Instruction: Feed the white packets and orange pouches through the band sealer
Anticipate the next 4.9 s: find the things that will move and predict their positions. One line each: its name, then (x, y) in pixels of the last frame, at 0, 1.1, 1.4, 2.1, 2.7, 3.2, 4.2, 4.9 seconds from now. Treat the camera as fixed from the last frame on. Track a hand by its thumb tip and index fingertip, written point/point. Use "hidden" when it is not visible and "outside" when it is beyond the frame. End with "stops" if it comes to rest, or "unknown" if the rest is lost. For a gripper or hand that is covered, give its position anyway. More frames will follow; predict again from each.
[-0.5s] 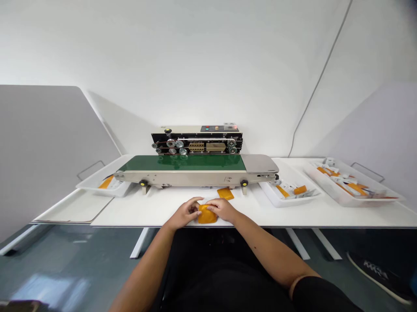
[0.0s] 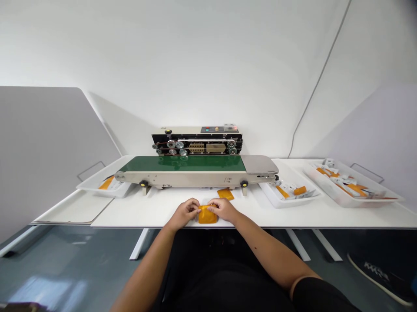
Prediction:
orange pouch: (207, 215) (236, 149) (227, 151) (210, 150) stops
white packet: hidden (208, 207) (208, 207) (208, 202) (208, 202) (204, 206) (203, 209) (245, 145)
left hand: (202, 211)/(199, 208) (201, 210)/(202, 204) (201, 210)/(202, 204) (202, 210)/(203, 207) (202, 210)/(203, 205) (204, 212)/(206, 202) (200, 207)/(201, 205) (200, 207)/(201, 203)
right hand: (208, 209)/(207, 209) (237, 149)/(239, 148) (234, 148)/(236, 147) (207, 206)/(207, 198) (207, 208)/(206, 197) (206, 202)/(204, 199) (207, 201)/(203, 201) (247, 150)/(247, 149)

